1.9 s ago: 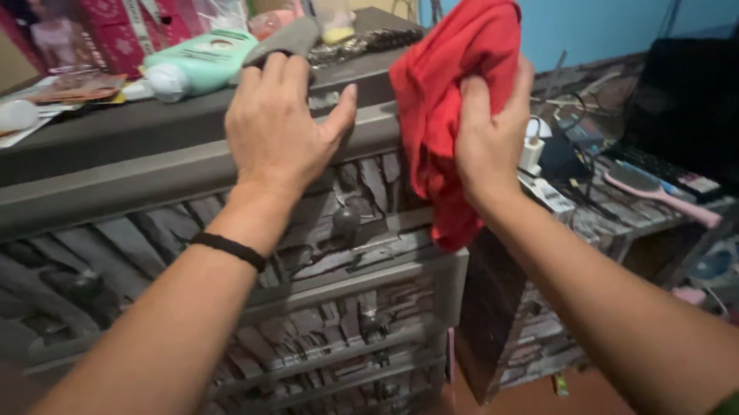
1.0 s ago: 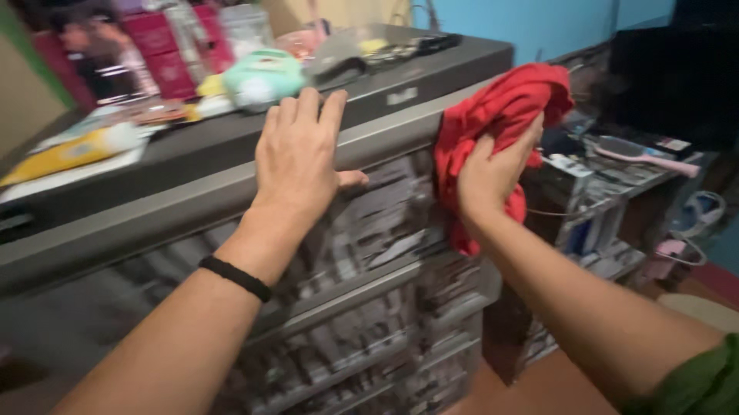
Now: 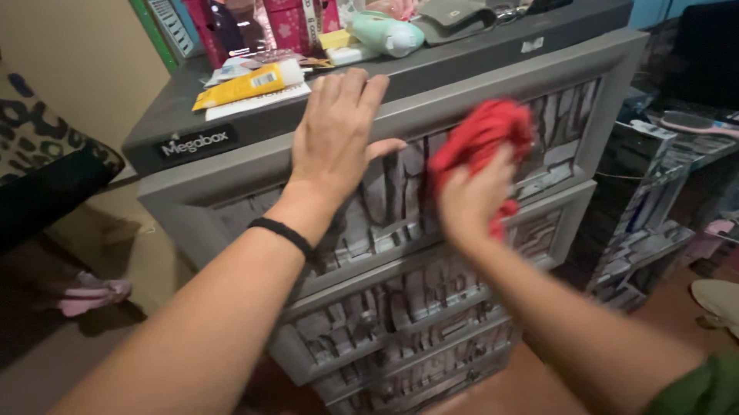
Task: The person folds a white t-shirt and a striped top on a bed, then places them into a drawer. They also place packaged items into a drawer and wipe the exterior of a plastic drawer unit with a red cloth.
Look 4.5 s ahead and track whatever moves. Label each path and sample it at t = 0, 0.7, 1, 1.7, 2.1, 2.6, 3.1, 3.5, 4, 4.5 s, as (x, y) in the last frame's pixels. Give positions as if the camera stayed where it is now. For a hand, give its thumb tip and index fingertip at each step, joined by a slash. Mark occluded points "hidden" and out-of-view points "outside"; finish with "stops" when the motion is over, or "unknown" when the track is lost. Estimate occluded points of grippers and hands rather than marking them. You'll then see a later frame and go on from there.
red cloth: (483, 150) (388, 278) (465, 244) (305, 227) (283, 281) (398, 266) (548, 232) (445, 264) (559, 164) (581, 124)
gray stone-patterned plastic drawer: (410, 179) (422, 189) (417, 182) (413, 192) (411, 195) (411, 195) (392, 198) (397, 197) (404, 193) (407, 197)
left hand: (396, 151)/(379, 81) (280, 217)/(151, 218) (247, 238)/(171, 245) (236, 263)/(173, 243) (235, 323)/(202, 285) (271, 308)/(198, 299) (314, 213)/(286, 219) (316, 223)/(299, 224) (319, 224)/(303, 223) (321, 226)/(305, 224)
right hand: (462, 170)/(506, 141) (403, 297)/(395, 261) (450, 255)/(457, 227) (280, 259)/(246, 229) (279, 299)/(243, 279) (402, 288)/(367, 260) (545, 249)/(523, 228) (462, 271)/(432, 251) (564, 178)/(584, 138) (572, 140)/(609, 107)

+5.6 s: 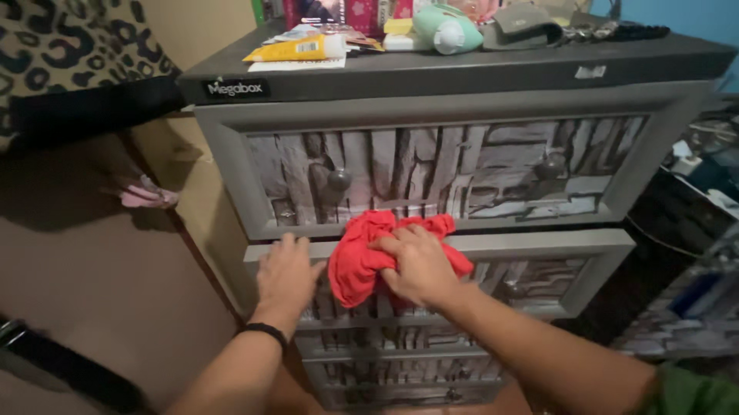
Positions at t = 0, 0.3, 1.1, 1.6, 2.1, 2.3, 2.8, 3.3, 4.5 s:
red cloth: (381, 254) (513, 249) (436, 254) (362, 259) (438, 260) (556, 260) (511, 259) (276, 262) (297, 314)
gray stone-patterned plastic drawer: (439, 280) (436, 285) (431, 290) (427, 286) (440, 290) (434, 290) (438, 292) (411, 280) (393, 290)
left hand: (324, 265)/(305, 246) (317, 266)/(303, 245) (295, 269)/(290, 243) (279, 268)/(277, 248) (295, 279)/(283, 243) (346, 277)/(296, 237) (371, 303)/(351, 244) (232, 305)/(198, 277) (262, 266)/(282, 275)
right hand: (393, 266)/(384, 243) (513, 253)/(507, 238) (440, 265)/(448, 233) (361, 278)/(365, 243) (451, 277)/(440, 246) (573, 275)/(560, 240) (521, 280)/(502, 243) (286, 275)/(249, 252) (309, 297)/(322, 236)

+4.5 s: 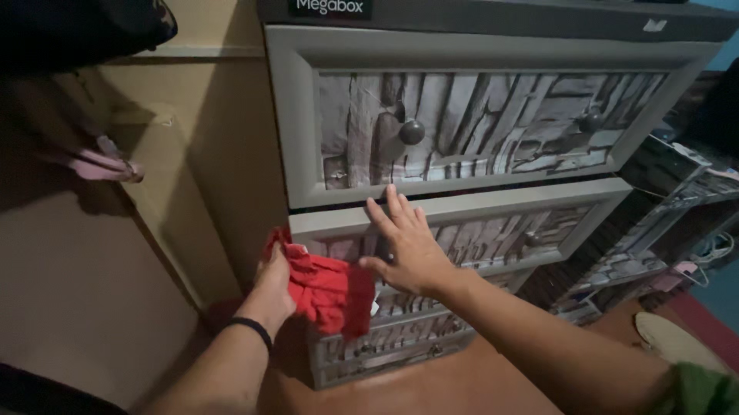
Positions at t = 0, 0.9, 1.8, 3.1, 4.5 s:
red cloth: (323, 288) (303, 277) (298, 249) (610, 199) (626, 164)
gray stone-patterned plastic drawer: (456, 244) (472, 236) (477, 235) (586, 204) (586, 204)
left hand: (275, 242)/(299, 249) (268, 219)/(278, 219) (261, 246)/(231, 249) (446, 142)/(352, 132) (453, 164)/(359, 168)
right hand: (365, 263)/(373, 198) (404, 257)/(408, 192) (502, 203)/(529, 179) (546, 189)/(542, 183) (616, 147)/(646, 147)

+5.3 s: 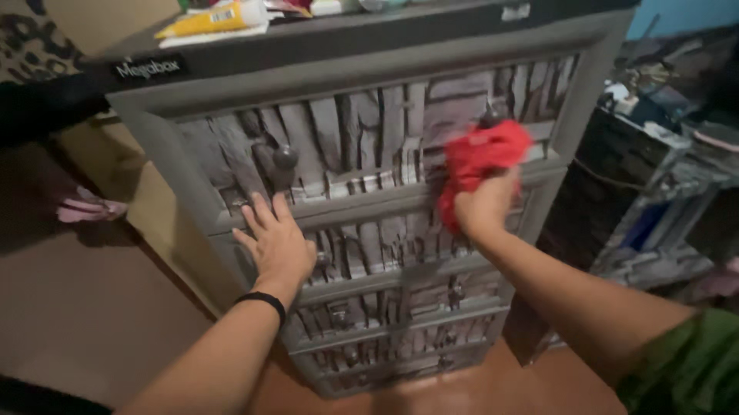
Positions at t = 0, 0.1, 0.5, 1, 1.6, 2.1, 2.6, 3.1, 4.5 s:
red cloth: (482, 161) (471, 162) (428, 200) (418, 253) (412, 244) (391, 269) (362, 271) (507, 244) (478, 300)
left hand: (309, 244)/(277, 193) (309, 249)/(278, 191) (306, 255)/(281, 190) (325, 267)/(283, 210) (252, 248)/(209, 249) (243, 254)/(216, 255) (275, 276)/(244, 260) (253, 285)/(231, 274) (302, 267)/(237, 246)
right hand: (473, 184)/(510, 156) (479, 186)/(502, 150) (435, 232)/(437, 194) (427, 276)/(410, 252) (403, 264)/(401, 244) (391, 279)/(383, 266) (359, 291)/(347, 273) (496, 245)/(520, 227) (472, 309)/(472, 295)

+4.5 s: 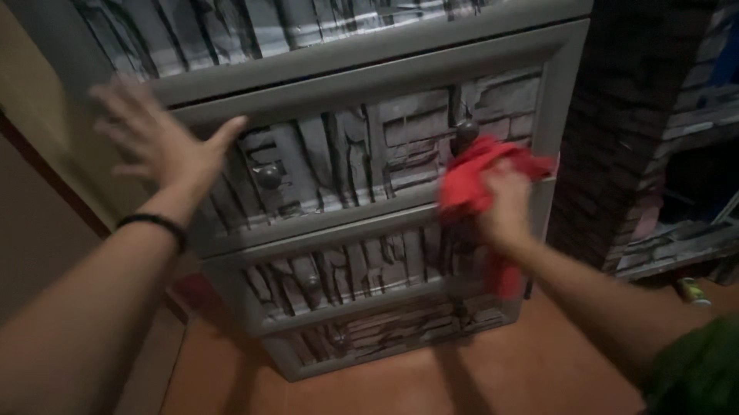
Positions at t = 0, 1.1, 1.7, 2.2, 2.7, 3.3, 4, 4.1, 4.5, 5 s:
red cloth: (487, 184) (371, 230) (286, 231) (188, 199) (178, 171) (205, 181) (165, 166) (211, 135) (358, 114) (445, 101)
left hand: (237, 130)/(121, 71) (200, 189)/(167, 187) (272, 192)/(294, 195) (223, 195)/(199, 157) (197, 136)/(169, 113) (237, 175)/(241, 149) (172, 142)/(136, 101) (228, 96)/(212, 88) (393, 71)/(385, 36) (290, 133)/(240, 55)
right hand: (480, 198)/(479, 179) (390, 245)/(365, 215) (274, 224)/(268, 184) (352, 231)/(345, 161) (359, 237)/(346, 168) (376, 250)/(360, 187) (382, 256)/(367, 190) (385, 257)/(371, 190) (393, 118)/(415, 70) (461, 87)/(457, 30)

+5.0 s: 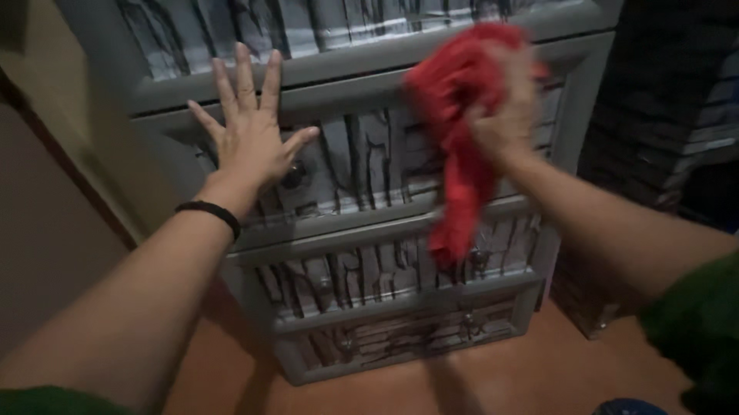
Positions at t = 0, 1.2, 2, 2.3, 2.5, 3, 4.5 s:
red cloth: (468, 110) (562, 137) (540, 186) (531, 201) (550, 156) (545, 165) (538, 228)
left hand: (314, 137)/(270, 60) (314, 136)/(281, 54) (318, 141)/(277, 52) (318, 155)/(279, 54) (318, 156)/(278, 58) (225, 162)/(145, 143) (208, 176)/(173, 179)
right hand: (484, 96)/(483, 40) (560, 111)/(616, 51) (533, 162)/(565, 107) (534, 190)/(564, 130) (548, 138)/(591, 78) (541, 135)/(596, 89) (521, 216)/(510, 182)

